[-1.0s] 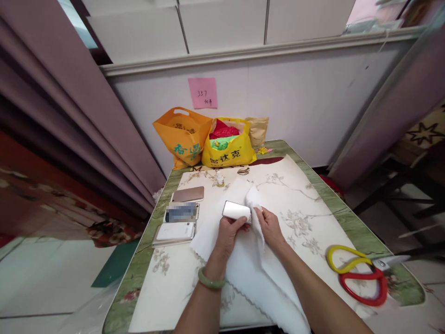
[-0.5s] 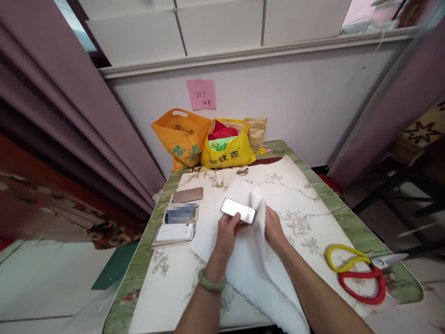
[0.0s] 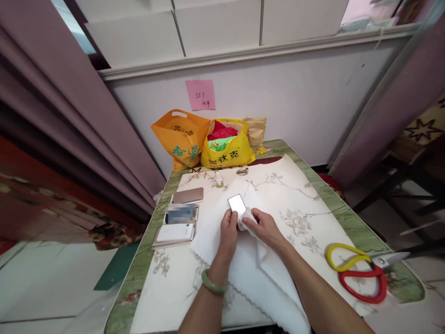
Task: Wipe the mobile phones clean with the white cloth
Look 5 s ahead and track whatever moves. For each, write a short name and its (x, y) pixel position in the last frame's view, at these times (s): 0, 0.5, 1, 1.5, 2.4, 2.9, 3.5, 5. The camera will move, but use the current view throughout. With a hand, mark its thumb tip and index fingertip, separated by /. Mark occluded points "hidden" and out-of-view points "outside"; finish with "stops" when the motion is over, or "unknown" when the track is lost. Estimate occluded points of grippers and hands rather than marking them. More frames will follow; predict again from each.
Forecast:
white smartphone: (239, 210) (253, 221) (241, 211) (252, 221) (255, 213) (255, 215) (241, 212) (242, 212)
left hand: (237, 212)/(240, 211) (249, 216)/(252, 207) (234, 210)/(231, 201) (252, 218)/(250, 205) (249, 216)/(248, 203) (259, 228)/(252, 215) (239, 212)/(235, 213) (246, 218)/(244, 211)
right hand: (244, 219)/(252, 224) (262, 203)/(260, 216) (243, 222)/(252, 227) (259, 205)/(257, 215) (254, 209)/(253, 213) (268, 201)/(264, 212) (252, 210)/(253, 215) (261, 203)/(261, 220)

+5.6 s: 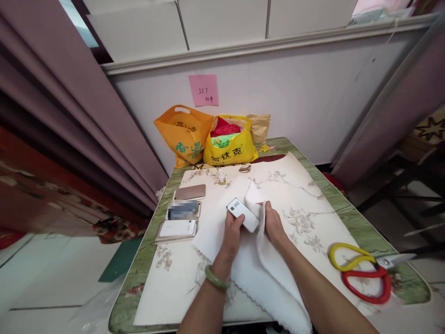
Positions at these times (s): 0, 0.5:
left hand: (245, 214)/(242, 208) (236, 209)/(239, 209)
right hand: (269, 201)/(257, 210) (247, 218)/(253, 212)

